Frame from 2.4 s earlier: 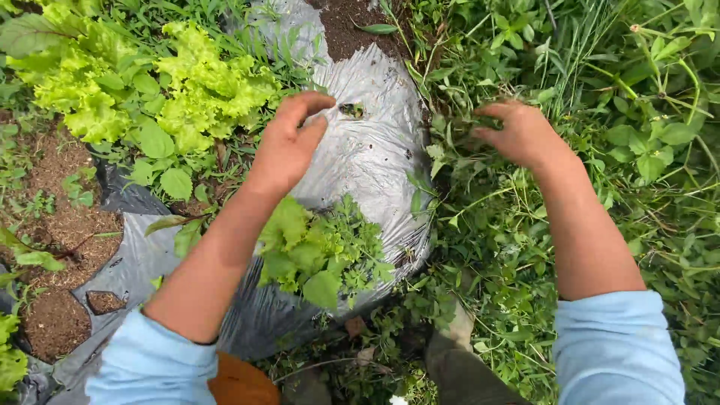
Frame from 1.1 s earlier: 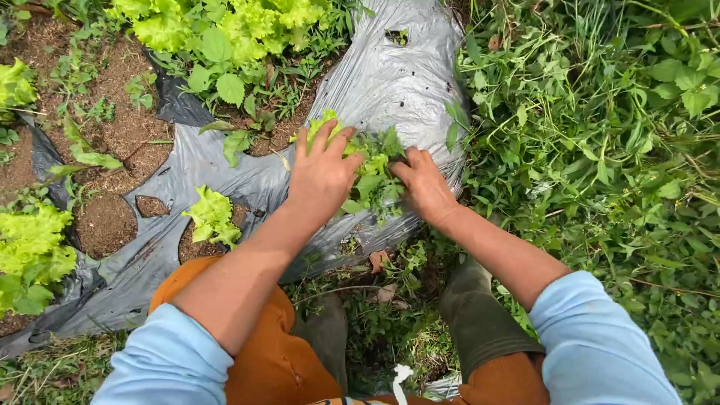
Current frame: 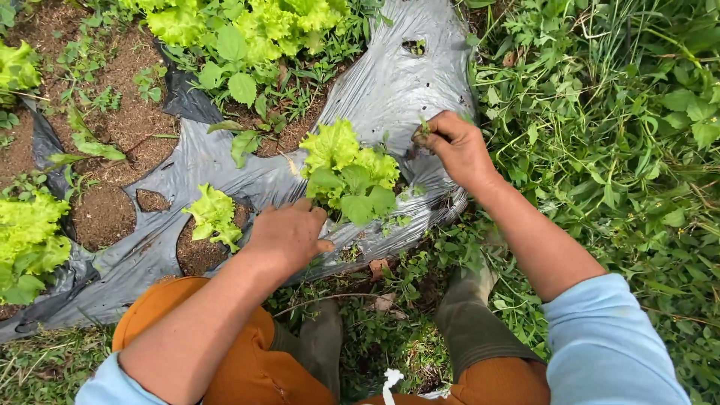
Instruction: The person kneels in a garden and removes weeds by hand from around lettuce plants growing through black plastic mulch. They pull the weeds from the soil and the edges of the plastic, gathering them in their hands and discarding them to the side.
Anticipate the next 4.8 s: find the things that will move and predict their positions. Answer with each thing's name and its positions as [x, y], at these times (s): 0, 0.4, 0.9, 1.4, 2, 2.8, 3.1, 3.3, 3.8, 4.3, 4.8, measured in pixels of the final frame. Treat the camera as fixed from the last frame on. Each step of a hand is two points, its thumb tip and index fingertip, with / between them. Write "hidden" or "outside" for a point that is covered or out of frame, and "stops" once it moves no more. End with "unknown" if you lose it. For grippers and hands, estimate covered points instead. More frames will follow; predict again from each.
broad-leaved weed with roots: [358, 194] [358, 194] [358, 194] [354, 192] [329, 205] [157, 223] [142, 243] [202, 243] [314, 274] [333, 264] [292, 269]
small leafy weed clump: hidden hidden hidden [383, 198] [379, 225] [375, 214] [379, 122] [316, 112] [354, 96] [384, 114] hidden
left hand: [331, 245]/[318, 221] [331, 248]/[320, 223] [341, 239]/[325, 220] [360, 230]/[343, 222] [326, 223]/[325, 235] [189, 253]/[197, 228] [161, 276]/[168, 297] [215, 268]/[203, 289] [291, 286]/[292, 271] [309, 252]/[313, 259] [273, 252]/[270, 256]
right hand: [420, 138]/[423, 139] [391, 154]/[383, 155] [448, 166]/[443, 145] [384, 194]/[387, 195] [389, 220]/[381, 223] [388, 216]/[371, 208] [401, 134]/[366, 122] [329, 128]/[315, 112] [354, 111]/[364, 103] [391, 130]/[374, 125] [337, 208]/[336, 209]

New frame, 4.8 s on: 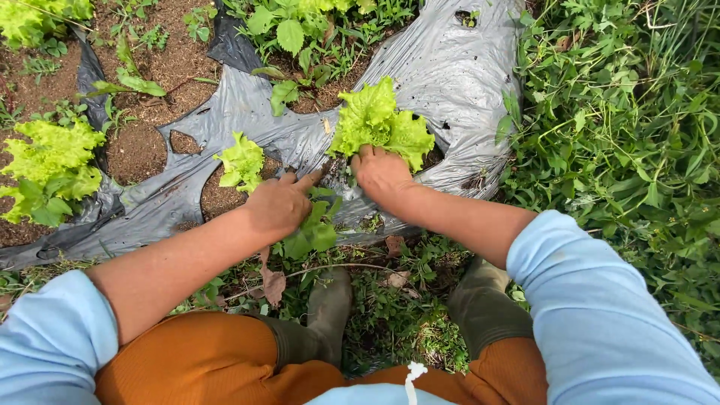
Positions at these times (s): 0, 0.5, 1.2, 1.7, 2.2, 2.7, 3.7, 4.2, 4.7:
broad-leaved weed with roots: [313, 228] [306, 209] [278, 173] [325, 254] stops
handful of low weed sprigs: hidden hidden hidden hidden hidden hidden hidden [476, 244] [477, 269]
left hand: [297, 208]/[293, 214] [286, 227]/[277, 224] [286, 217]/[296, 205] [298, 264]/[296, 255] [308, 252]/[303, 244] [370, 135]/[355, 81] [338, 163]/[352, 115] [341, 169]/[353, 128] [329, 172]/[338, 138]
right hand: [366, 172]/[364, 174] [376, 225]/[367, 228] [338, 264]/[334, 257] [341, 172]/[339, 167] [394, 198]/[387, 196] [438, 134]/[416, 124] [474, 186]/[480, 168] [461, 217]/[482, 218] [477, 255]/[487, 243]

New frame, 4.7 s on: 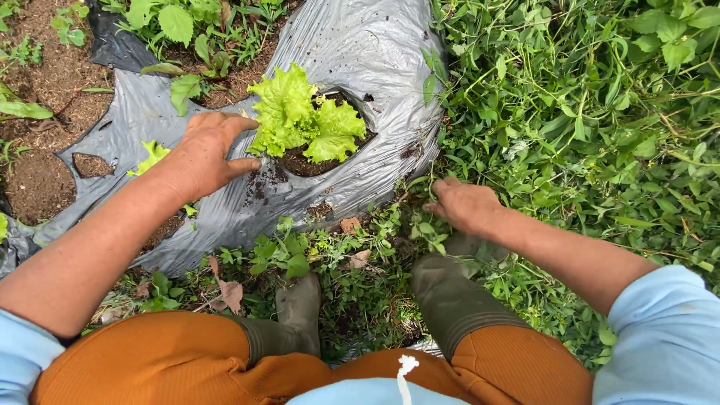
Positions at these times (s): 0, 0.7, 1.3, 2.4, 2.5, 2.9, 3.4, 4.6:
handful of low weed sprigs: [431, 231] hidden hidden hidden hidden [500, 147] hidden hidden
left hand: [255, 162]/[257, 124] [259, 173]/[260, 144] [249, 178]/[251, 152] [248, 186]/[248, 162] [245, 186]/[245, 162] [245, 166]/[244, 132] [158, 219]/[172, 186] [191, 91]/[178, 87]
right hand: [428, 217]/[437, 203] [398, 188]/[408, 194] [410, 212]/[416, 211] [414, 224]/[416, 231] [419, 234]/[420, 238] [514, 188]/[527, 125] [576, 177]/[583, 162] outside

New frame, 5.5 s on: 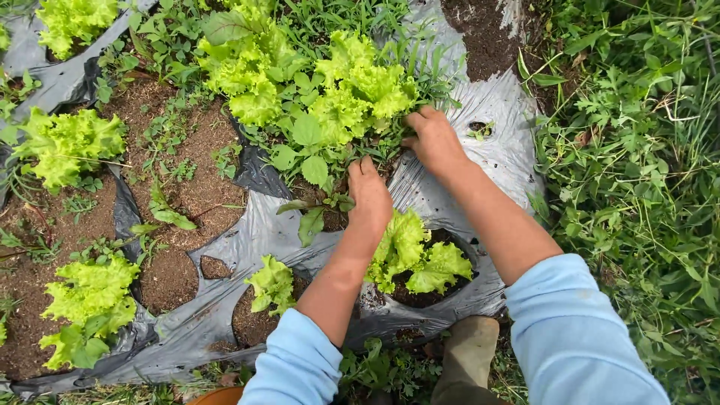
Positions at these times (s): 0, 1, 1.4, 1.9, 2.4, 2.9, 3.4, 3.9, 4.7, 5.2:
weed bunch with dry brown leaf: hidden [420, 123] [397, 144] [401, 138] [369, 157] [363, 167] [396, 147] [375, 164] [332, 170] [341, 165]
bunch of thin grassy weeds: hidden hidden [354, 152] [361, 157] [360, 154] [353, 180] [369, 164] [335, 168] [279, 178] [277, 176]
left hand: [380, 179]/[365, 159] [401, 149]/[398, 131] [353, 162]/[348, 153] [361, 167]/[354, 159] [360, 168]/[356, 161] [353, 184]/[351, 175] [371, 180]/[364, 164] [338, 179]/[326, 167] [282, 188]/[273, 182] [281, 188]/[269, 176]
right hand: [409, 136]/[408, 125] [421, 125]/[421, 123] [400, 150]/[400, 145] [398, 149]/[394, 141] [377, 161]/[369, 159] [366, 169]/[364, 162] [395, 148]/[397, 139] [376, 166]/[367, 155] [341, 174]/[336, 165] [356, 172]/[355, 156]

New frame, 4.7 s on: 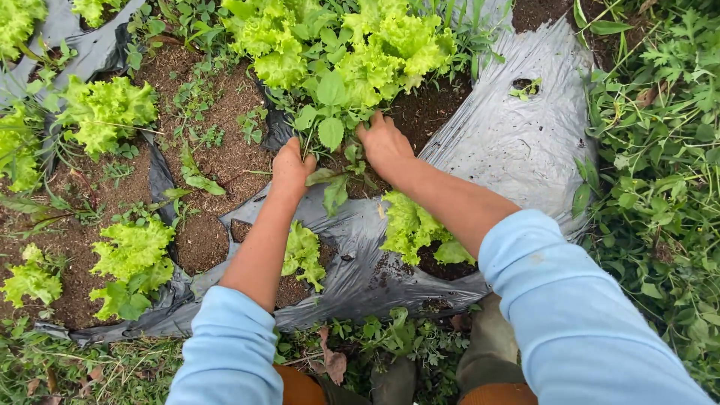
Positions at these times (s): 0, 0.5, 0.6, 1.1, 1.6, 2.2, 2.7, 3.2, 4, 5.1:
weed bunch with dry brown leaf: [360, 137] [370, 131] [357, 144] [404, 126] [403, 120] [361, 159] [366, 159] [383, 114] [384, 151] [383, 154]
bunch of thin grassy weeds: [306, 146] [304, 144] [303, 141] [300, 129] [309, 119] [328, 159] [323, 157] [307, 137] [343, 177] [350, 135]
left hand: [309, 156]/[300, 150] [308, 156]/[296, 143] [311, 158]/[298, 136] [309, 143]/[305, 134] [302, 126]/[300, 118] [316, 166]/[323, 160] [322, 168]/[324, 159] [310, 154]/[308, 143] [331, 188]/[338, 178] [339, 138]/[335, 129]
right hand: [370, 142]/[365, 133] [386, 138]/[385, 121] [375, 151]/[368, 142] [418, 142]/[416, 134] [411, 138]/[413, 130] [385, 168]/[374, 160] [394, 161]/[381, 151] [409, 119]/[394, 102] [409, 150]/[396, 145] [412, 149]/[398, 140]

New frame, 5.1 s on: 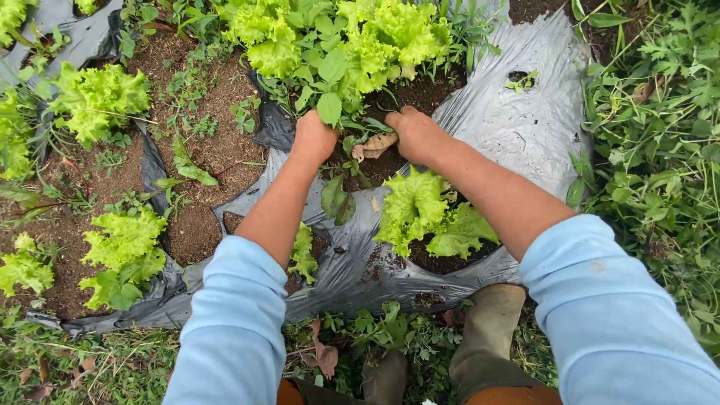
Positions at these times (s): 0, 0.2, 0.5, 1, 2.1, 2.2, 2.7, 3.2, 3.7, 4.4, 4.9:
weed bunch with dry brown leaf: [375, 144] [391, 100] [340, 141] [374, 168] outside outside outside stops
bunch of thin grassy weeds: [341, 124] [263, 102] [315, 177] [277, 148] outside hidden hidden hidden hidden hidden hidden
tuft of grass weeds: [470, 34] [470, 34] [470, 34] [470, 34] [470, 34] [470, 34] [470, 34] [510, 5] [443, 19] [410, 14] [397, 17]
left hand: [330, 127]/[326, 119] [300, 128]/[295, 133] [302, 189]/[306, 184] [267, 163]/[272, 151] outside/[713, 82] outside/[699, 127] [408, 104]/[410, 78] [419, 61]/[414, 60] [415, 69]/[401, 52] [415, 65]/[392, 44] [418, 65]/[408, 55]
right hand: [404, 139]/[389, 130] [399, 122]/[399, 115] [363, 130]/[359, 121] [397, 151]/[391, 146] outside outside [480, 34]/[483, 17] [524, 25]/[525, 19] [464, 24]/[462, 32] [420, 26]/[417, 20] [417, 30]/[406, 16]

